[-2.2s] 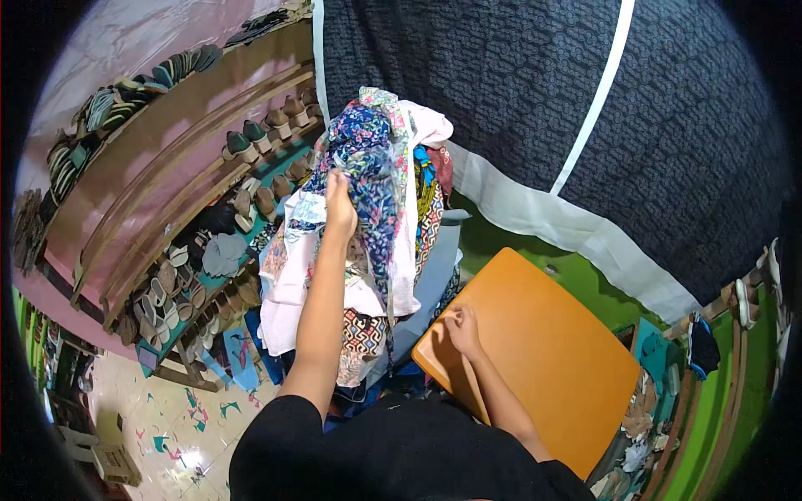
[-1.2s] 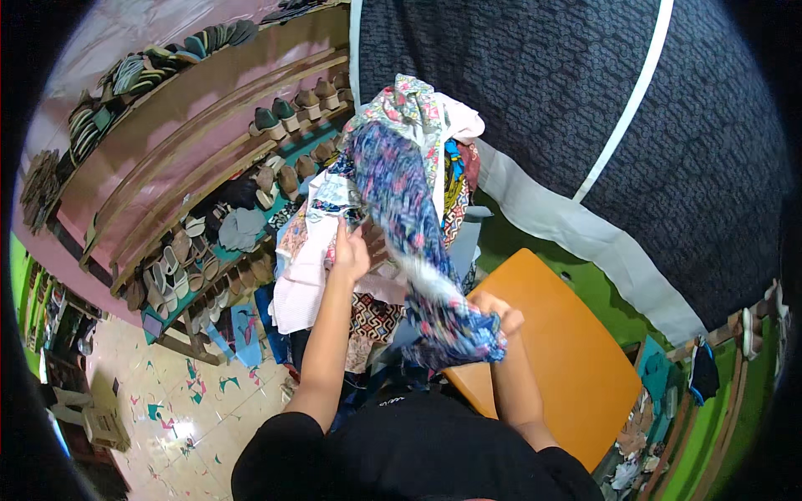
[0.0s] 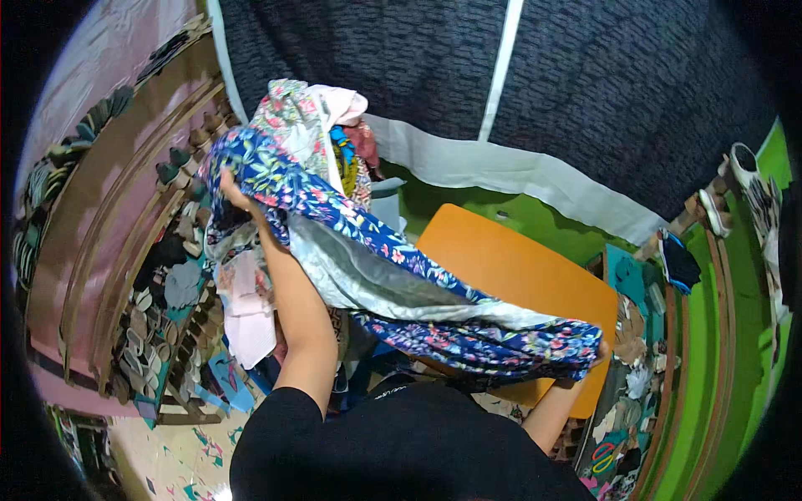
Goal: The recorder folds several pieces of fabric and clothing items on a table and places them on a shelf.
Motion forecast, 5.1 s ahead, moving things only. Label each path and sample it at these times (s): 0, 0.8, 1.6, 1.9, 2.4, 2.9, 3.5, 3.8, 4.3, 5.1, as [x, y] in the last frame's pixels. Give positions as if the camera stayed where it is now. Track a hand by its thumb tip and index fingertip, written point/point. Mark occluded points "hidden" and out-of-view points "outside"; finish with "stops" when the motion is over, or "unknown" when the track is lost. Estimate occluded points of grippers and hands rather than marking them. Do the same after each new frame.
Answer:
navy blue floral garment: [382, 266] [531, 306] [539, 311] [544, 305] [532, 308] [491, 312] [510, 341] [510, 342] [501, 343] [496, 330]
left hand: [221, 171]/[238, 146] [511, 325]/[504, 297] [514, 298]/[506, 295] [533, 311]/[526, 318] [469, 260]/[488, 252] [363, 243]/[378, 240] [465, 427]/[464, 421] [461, 368]/[461, 373] [452, 332]/[445, 325] [445, 406]/[436, 414]
right hand: [604, 351]/[585, 325] [533, 378]/[531, 378] [533, 383]/[535, 366] [527, 388]/[525, 372] [524, 385]/[531, 374] [550, 401]/[549, 394] [473, 371]/[486, 368] [489, 385]/[486, 381] [458, 429]/[458, 432] [487, 344]/[481, 348]

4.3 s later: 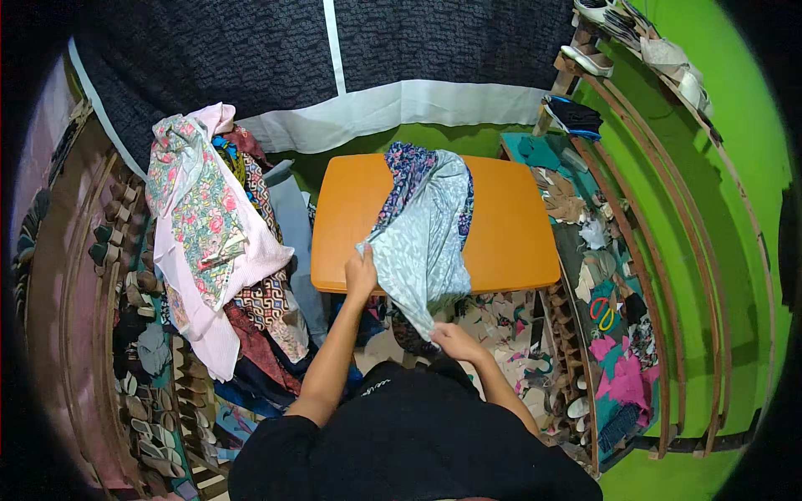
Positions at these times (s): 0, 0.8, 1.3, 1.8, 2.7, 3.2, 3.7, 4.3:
navy blue floral garment: [421, 235] [411, 227] [428, 205] [428, 201] [421, 191] [425, 189] [425, 186] [418, 200]
left hand: [372, 245]/[366, 246] [396, 309]/[395, 323] [428, 211]/[417, 221] [396, 213]/[390, 210] [383, 202]/[378, 204] [409, 200]/[393, 184] [425, 201]/[411, 187] [357, 241]/[353, 230]
right hand: [430, 334]/[434, 338] [415, 247]/[414, 257] [431, 191]/[425, 182] [424, 279]/[412, 278] [431, 175]/[427, 174] [433, 173]/[435, 165] [426, 195]/[419, 187] [466, 124]/[460, 121]

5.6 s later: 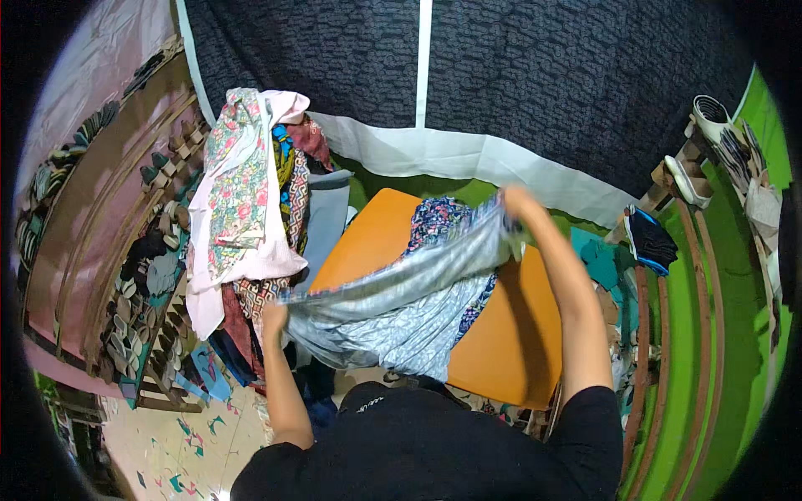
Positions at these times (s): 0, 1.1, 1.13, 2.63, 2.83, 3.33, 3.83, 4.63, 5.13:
navy blue floral garment: [407, 291] [343, 338] [344, 337] [352, 330] [366, 316] [361, 318] [359, 319] [361, 314] [365, 313]
left hand: [285, 295]/[285, 296] [274, 332]/[274, 313] [282, 333]/[281, 316] [299, 392]/[298, 395] [325, 394]/[337, 395] [334, 366]/[342, 371] [330, 355]/[346, 358] [334, 360]/[351, 368] [334, 365]/[353, 369]
right hand: [505, 198]/[505, 197] [418, 265]/[411, 255] [418, 270]/[411, 259] [356, 203]/[358, 189] [349, 283]/[341, 269] [350, 354]/[345, 350] [343, 373]/[333, 367] [351, 386]/[337, 379] [352, 376]/[344, 367]

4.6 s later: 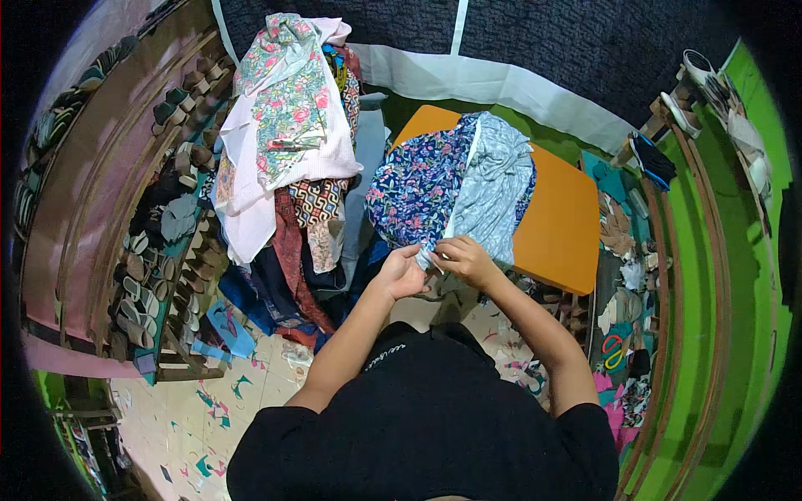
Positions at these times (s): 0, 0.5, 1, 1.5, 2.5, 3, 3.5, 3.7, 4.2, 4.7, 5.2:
navy blue floral garment: [451, 188] [454, 188] [458, 191] [476, 208] [521, 298] [498, 355] [503, 334] [478, 326] [454, 369] [417, 403] [449, 421]
left hand: [417, 246]/[436, 251] [420, 249]/[438, 251] [404, 255]/[401, 237] [394, 229]/[397, 218] [447, 330]/[450, 311] [383, 409]/[383, 395] [440, 428]/[428, 402] [420, 447]/[419, 426] [398, 488]/[388, 484] [371, 469]/[378, 459] [417, 370]/[426, 357]
right hand: [446, 262]/[434, 255] [443, 254]/[437, 244] [453, 241]/[448, 241] [558, 245]/[556, 238] [558, 390]/[553, 390] [486, 443]/[491, 426] [526, 401]/[532, 391] [496, 408]/[498, 399] [406, 430]/[398, 415] [399, 457]/[394, 445] [623, 374]/[618, 363]

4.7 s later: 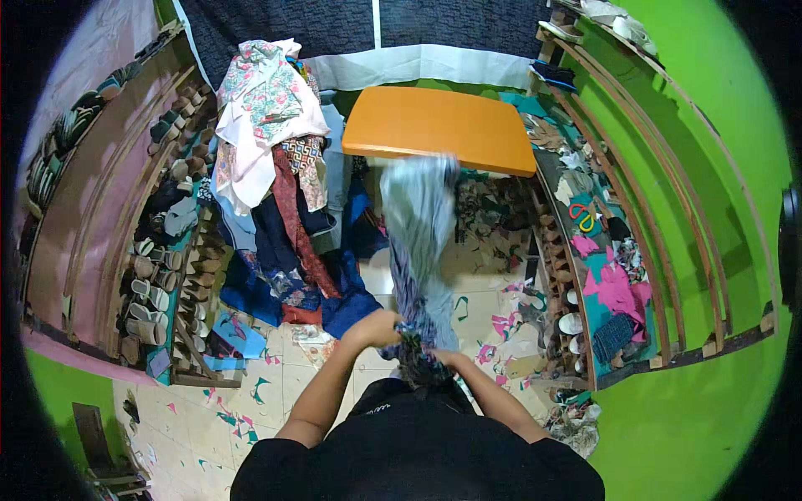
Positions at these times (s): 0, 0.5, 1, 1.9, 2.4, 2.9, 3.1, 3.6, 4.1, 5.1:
navy blue floral garment: [420, 263] [441, 217] [433, 262] [466, 182] [464, 136] [425, 79] [420, 83] [429, 104] [441, 107] [433, 115]
left hand: [399, 337]/[403, 328] [392, 124]/[393, 106] [383, 228]/[391, 218] [409, 137]/[414, 122] [387, 99]/[388, 95] [417, 49]/[421, 58] [431, 55]/[434, 57] [432, 67]/[429, 67] [427, 76]/[428, 74] [431, 112]/[428, 107]
right hand: [426, 346]/[418, 340] [551, 142]/[544, 139] [490, 266]/[495, 248] [524, 177]/[525, 159] [536, 114]/[535, 109] [439, 61]/[434, 56] [433, 59]/[433, 52] [443, 62]/[449, 65] [455, 68]/[459, 73] [449, 78]/[441, 72]

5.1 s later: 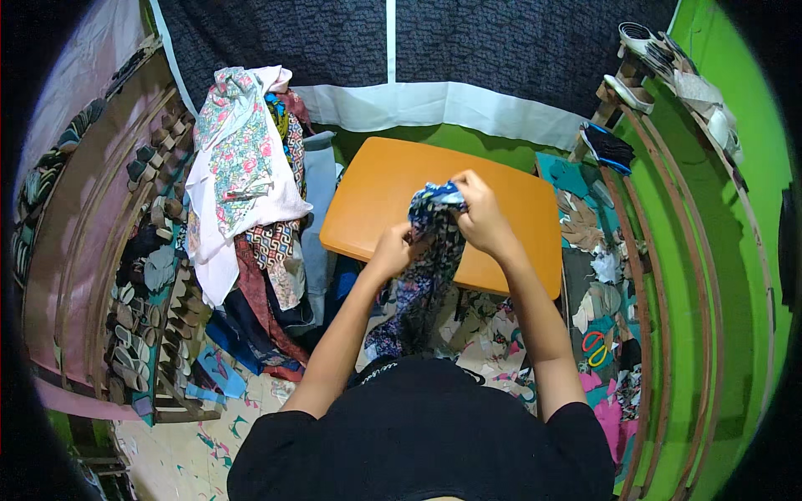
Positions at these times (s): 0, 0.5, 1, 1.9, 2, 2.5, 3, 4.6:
navy blue floral garment: [426, 261] [442, 239] [472, 246] [436, 264] [442, 257] [461, 234] [468, 230] [514, 60]
left hand: [427, 244]/[426, 230] [424, 235]/[415, 223] [404, 296]/[405, 290] [436, 241]/[428, 220] [425, 246]/[417, 225] [375, 273]/[372, 269] [335, 284]/[333, 269] outside
right hand: [460, 206]/[449, 192] [489, 165]/[489, 152] [547, 151]/[546, 137] [451, 219]/[451, 205] [454, 207]/[457, 193] [537, 147]/[538, 131] [618, 119]/[620, 112] [648, 117]/[642, 106]

